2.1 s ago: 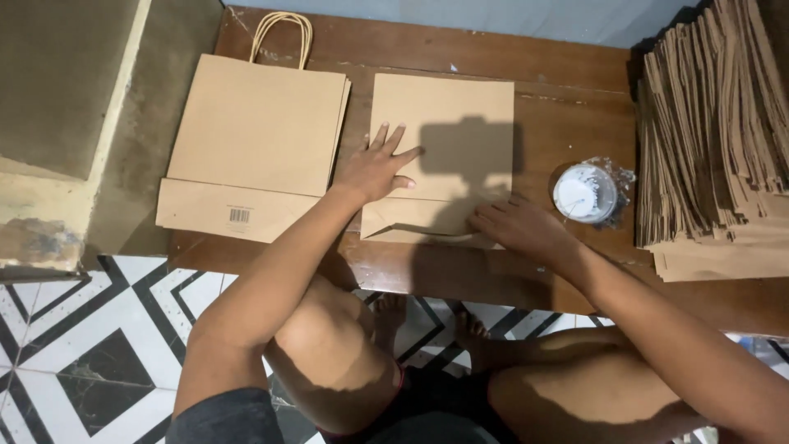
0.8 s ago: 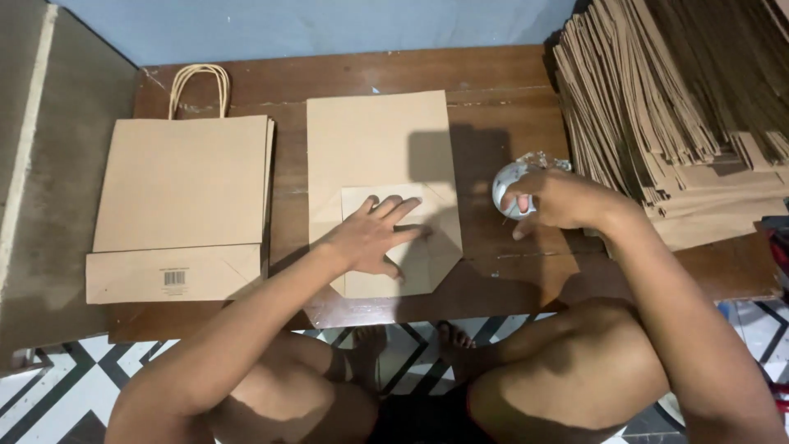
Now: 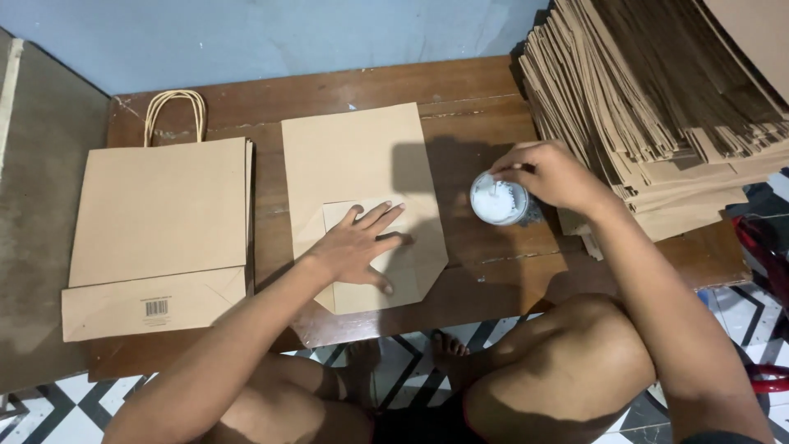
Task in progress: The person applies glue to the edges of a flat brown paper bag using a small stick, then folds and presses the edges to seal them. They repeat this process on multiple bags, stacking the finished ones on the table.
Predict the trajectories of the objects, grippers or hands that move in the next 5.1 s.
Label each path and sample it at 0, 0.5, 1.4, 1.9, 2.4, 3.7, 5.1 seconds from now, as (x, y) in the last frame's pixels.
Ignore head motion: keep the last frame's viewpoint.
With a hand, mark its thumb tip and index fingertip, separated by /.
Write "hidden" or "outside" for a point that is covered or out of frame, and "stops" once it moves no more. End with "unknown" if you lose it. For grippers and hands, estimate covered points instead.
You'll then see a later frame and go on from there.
small thin glue applicator stick: (496, 183) (497, 180) (423, 198) (423, 197) (422, 199) (427, 200) (432, 208)
left hand: (394, 295)/(394, 248) (395, 294)/(399, 240) (393, 295)/(398, 244) (394, 295)/(396, 238) (392, 287)/(401, 225) (392, 286)/(402, 225) (395, 290)/(390, 235)
right hand: (497, 178)/(490, 173) (508, 170)/(504, 159) (436, 194)/(437, 186) (435, 198)/(438, 190) (430, 203)/(434, 195) (438, 209)/(440, 202) (446, 213)/(443, 204)

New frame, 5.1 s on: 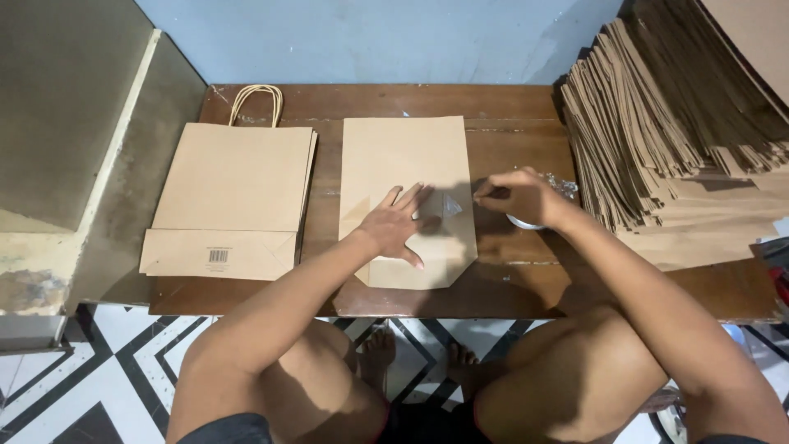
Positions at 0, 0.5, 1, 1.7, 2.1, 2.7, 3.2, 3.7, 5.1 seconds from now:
small thin glue applicator stick: (469, 202) (468, 200) (468, 209) (473, 208) (466, 199) (463, 199) (462, 198) (458, 194) (388, 210)
left hand: (425, 273)/(426, 225) (424, 273)/(429, 222) (423, 271)/(437, 222) (424, 272)/(434, 224) (426, 269)/(441, 221) (412, 258)/(432, 215) (356, 234)/(384, 194) (360, 223)/(380, 198) (354, 225)/(375, 191)
right hand: (480, 207)/(479, 199) (475, 212)/(474, 206) (473, 215)/(471, 212) (480, 209)/(478, 201) (475, 206)/(474, 198) (471, 199)/(472, 194) (472, 199)/(473, 194) (459, 199)/(464, 191) (410, 219)/(416, 223)

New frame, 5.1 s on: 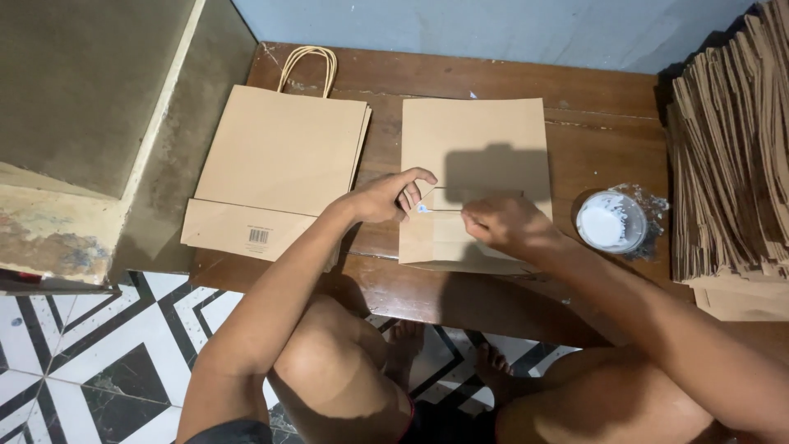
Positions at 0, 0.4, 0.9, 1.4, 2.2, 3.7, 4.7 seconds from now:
left hand: (404, 219)/(432, 183) (405, 213)/(431, 180) (406, 208)/(431, 180) (403, 212)/(421, 185) (410, 231)/(415, 196) (413, 224)/(432, 179) (413, 225)/(418, 196)
right hand: (470, 224)/(476, 228) (472, 210)/(477, 215) (474, 210)/(475, 211) (470, 211)/(472, 209) (463, 214)/(464, 210) (479, 215)/(495, 228) (477, 208)/(494, 224)

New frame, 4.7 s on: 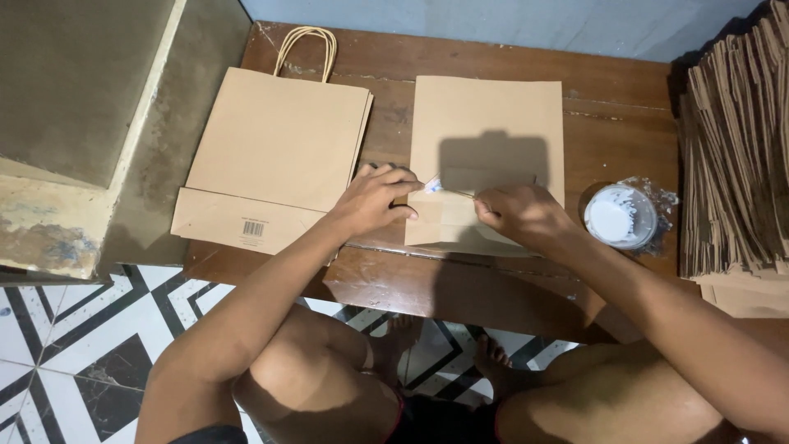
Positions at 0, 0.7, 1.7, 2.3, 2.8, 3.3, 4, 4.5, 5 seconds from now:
flat brown paper bag without handles: (487, 165) (488, 165) (492, 163) (493, 162) (491, 165) (492, 162) (499, 152) (504, 151) (508, 151)
small thin glue applicator stick: (457, 192) (457, 192) (646, 201) (647, 202) (593, 190) (463, 204) (466, 188) (469, 180) (471, 183)
left hand: (416, 218)/(421, 188) (418, 217)/(419, 183) (415, 184)/(423, 179) (418, 193)/(403, 187) (413, 202)/(415, 198) (418, 198)/(420, 194) (428, 186)/(434, 177) (426, 188)/(433, 173) (428, 189)/(436, 171)
right hand: (484, 201)/(501, 218) (476, 209)/(486, 218) (667, 207)/(662, 201) (661, 215)/(656, 214) (653, 206)/(636, 198) (493, 212)/(497, 223) (495, 206)/(495, 204) (493, 204)/(500, 204) (490, 203)/(494, 201)

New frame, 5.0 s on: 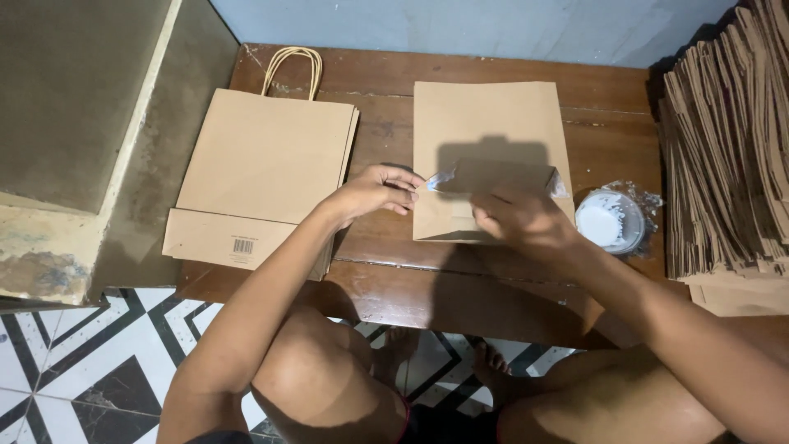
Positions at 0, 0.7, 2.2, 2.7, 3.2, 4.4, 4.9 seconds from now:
small thin glue applicator stick: (456, 194) (460, 192) (460, 191) (468, 173) (465, 182) (448, 196) (463, 188)
right hand: (476, 213)/(480, 210) (476, 204)/(482, 207) (487, 203)/(499, 211) (492, 197)/(497, 194) (495, 197)/(499, 198) (474, 208)/(478, 208) (492, 207)/(497, 207)

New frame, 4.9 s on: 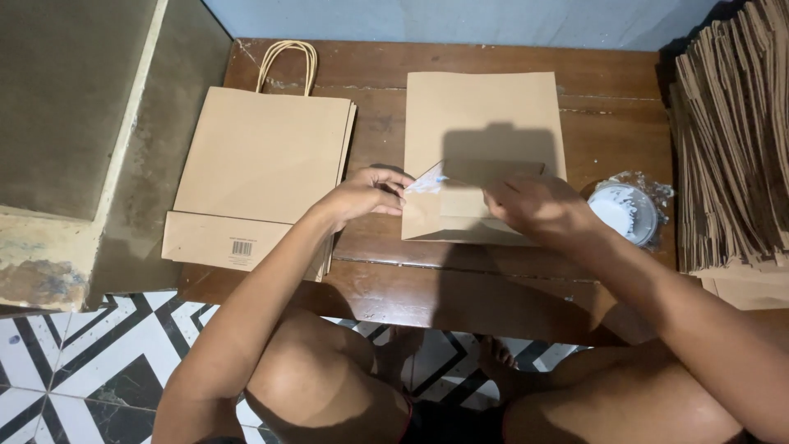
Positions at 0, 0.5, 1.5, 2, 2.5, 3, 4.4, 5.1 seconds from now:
flat brown paper bag without handles: (485, 157) (483, 157) (466, 155) (469, 160) (468, 167) (459, 171) stops
small thin glue applicator stick: (465, 184) (459, 191) (564, 187) (533, 189) (530, 177) (524, 197) (543, 201) (515, 198)
left hand: (405, 206)/(413, 184) (404, 206)/(411, 185) (389, 188)/(389, 154) (461, 249)/(479, 201) (458, 262)/(488, 195) stops
right hand: (496, 202)/(501, 203) (489, 196)/(497, 192) (600, 198)/(591, 191) (546, 205)/(572, 208) (553, 190)/(568, 193) (542, 208)/(562, 213) (558, 219)/(577, 221) (523, 213)/(539, 221)

